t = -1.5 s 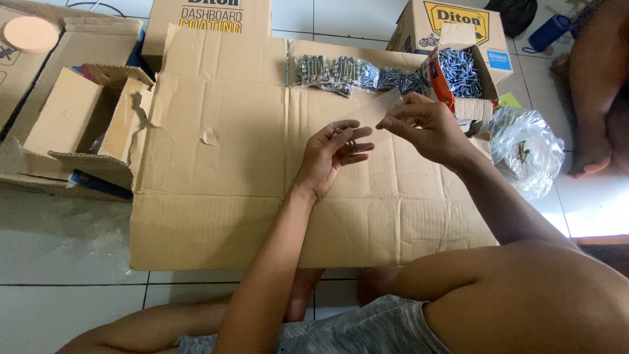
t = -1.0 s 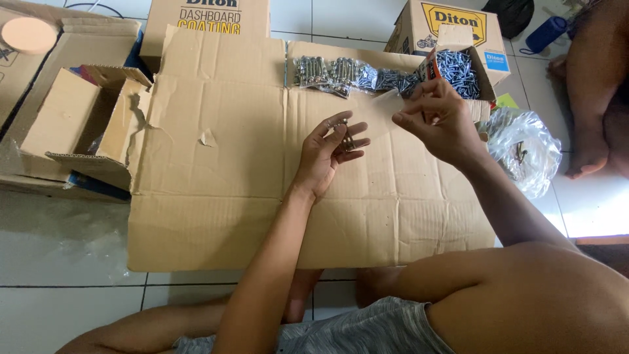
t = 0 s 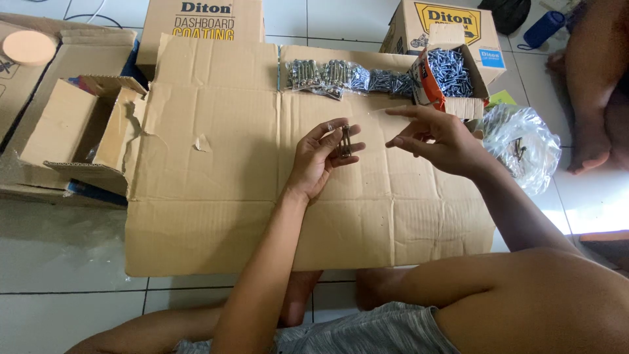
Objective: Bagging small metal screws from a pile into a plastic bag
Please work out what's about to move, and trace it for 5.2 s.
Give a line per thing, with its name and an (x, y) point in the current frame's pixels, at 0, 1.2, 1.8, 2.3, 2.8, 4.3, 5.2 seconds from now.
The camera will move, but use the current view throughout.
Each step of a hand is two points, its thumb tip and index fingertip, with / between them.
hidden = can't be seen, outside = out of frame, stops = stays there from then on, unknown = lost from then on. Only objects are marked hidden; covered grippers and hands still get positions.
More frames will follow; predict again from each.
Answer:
long metal screw: hidden hidden hidden hidden (544, 141) (399, 95) (398, 99)
left hand: (339, 131)/(345, 119) (333, 126)/(338, 114) (325, 126)/(336, 116) (342, 140)/(343, 119) (346, 138)/(341, 119) (352, 147)/(343, 119) (349, 136)/(340, 123)
right hand: (397, 145)/(386, 108) (517, 173)/(516, 154) (524, 165)/(527, 174) (524, 164)/(535, 162) (532, 146)/(537, 148) (408, 89)/(415, 81) (405, 96)/(412, 87)

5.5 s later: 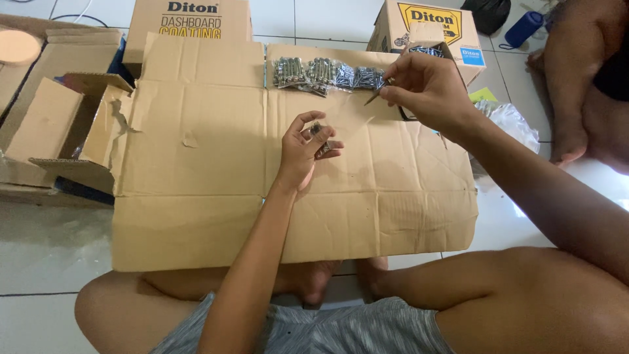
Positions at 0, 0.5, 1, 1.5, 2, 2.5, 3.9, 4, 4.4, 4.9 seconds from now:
long metal screw: (375, 95) (373, 99) (365, 116) (347, 120) (340, 129) hidden hidden hidden hidden hidden
left hand: (330, 129)/(323, 116) (331, 129)/(324, 116) (328, 134)/(325, 109) (327, 129)/(332, 119) (328, 127)/(333, 117) (332, 131)/(337, 119) (324, 124)/(332, 118) stops
right hand: (380, 93)/(384, 82) (377, 103)/(377, 92) (372, 109)/(369, 109) (365, 126)/(355, 119) (363, 134)/(344, 124) (358, 123)/(344, 131) (360, 131)/(351, 140) (360, 132)/(351, 141) (367, 127)/(357, 132) (372, 133)/(349, 108)

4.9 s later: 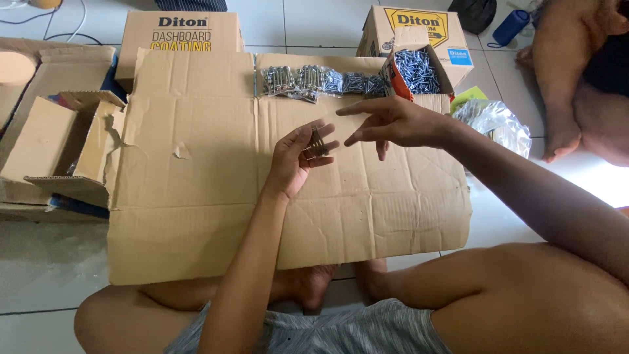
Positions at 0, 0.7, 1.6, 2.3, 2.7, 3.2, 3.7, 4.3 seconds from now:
long metal screw: hidden hidden hidden hidden hidden (465, 81) (392, 106) (366, 122)
left hand: (309, 129)/(322, 119) (306, 130)/(314, 118) (300, 121)/(315, 112) (304, 124)/(317, 112) (304, 125)/(317, 113) (306, 125)/(319, 114) (324, 139)/(324, 119) (326, 141)/(324, 120)
right hand: (359, 138)/(336, 114) (399, 103)/(388, 89) (513, 165)/(504, 159) (485, 152)/(484, 138) (507, 138)/(500, 137) (484, 77)/(474, 78) (409, 98)/(399, 97) (383, 111)/(374, 111)

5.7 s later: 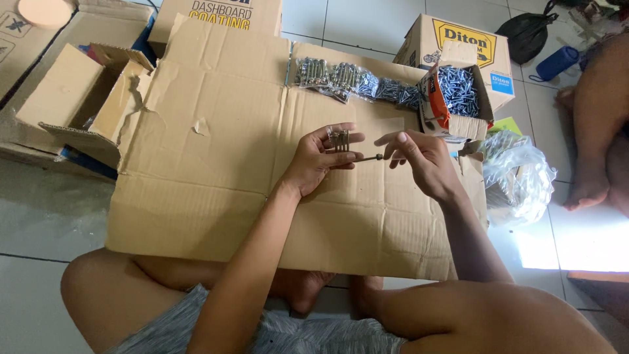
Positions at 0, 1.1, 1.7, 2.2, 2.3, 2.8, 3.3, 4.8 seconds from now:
left hand: (355, 158)/(354, 126) (352, 142)/(356, 135) (352, 140)/(357, 132) (355, 145)/(358, 139) (354, 144)/(358, 137) (346, 141)/(353, 133) (347, 141)/(354, 135) (355, 164)/(352, 128)
right hand: (398, 132)/(382, 154) (387, 142)/(380, 142) (388, 139)/(381, 139) (389, 136)/(381, 139) (389, 137)/(382, 140) (513, 145)/(515, 134) (518, 190)/(514, 174) (515, 136)/(521, 131)

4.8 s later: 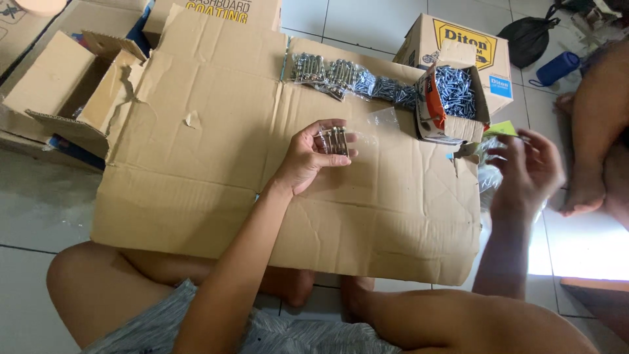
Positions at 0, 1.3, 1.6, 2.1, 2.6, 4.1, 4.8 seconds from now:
long metal screw: (503, 137) (358, 153) (357, 152) (355, 147) (350, 149) hidden hidden
left hand: (347, 162)/(345, 125) (345, 143)/(347, 131) (345, 143)/(347, 133) (344, 143)/(348, 133) (344, 142)/(347, 132) (338, 141)/(347, 130) (336, 139)/(346, 132)
right hand: (510, 138)/(516, 133) (370, 169)/(365, 150) (364, 166)/(364, 152) (374, 153)/(366, 146) (371, 157)/(364, 153) (503, 197)/(493, 193) (500, 184)/(503, 185)

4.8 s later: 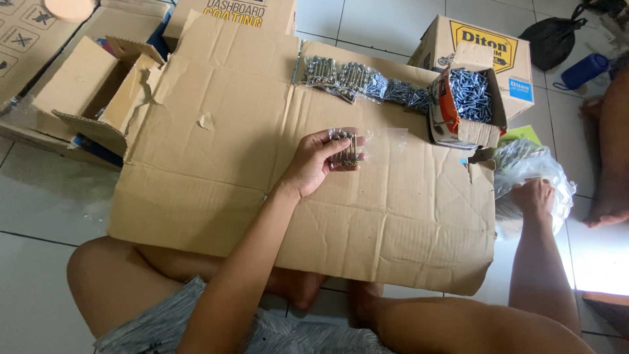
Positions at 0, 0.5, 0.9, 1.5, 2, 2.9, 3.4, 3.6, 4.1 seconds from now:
long metal screw: hidden hidden hidden hidden hidden (558, 178) (408, 152) (409, 154) (383, 160)
left hand: (347, 142)/(358, 134) (348, 143)/(360, 135) (349, 143)/(360, 134) (350, 143)/(360, 133) (350, 143)/(360, 133) (346, 138)/(359, 133) (351, 150)/(359, 134) (351, 151)/(360, 135) (356, 160)/(359, 135)
right hand: (521, 192)/(524, 193) (519, 184)/(523, 171) (515, 185)/(532, 167) (521, 183)/(531, 185) (525, 186)/(522, 193) (562, 186)/(565, 181) (421, 150)/(419, 137) (422, 154)/(423, 141) (398, 158)/(400, 154)

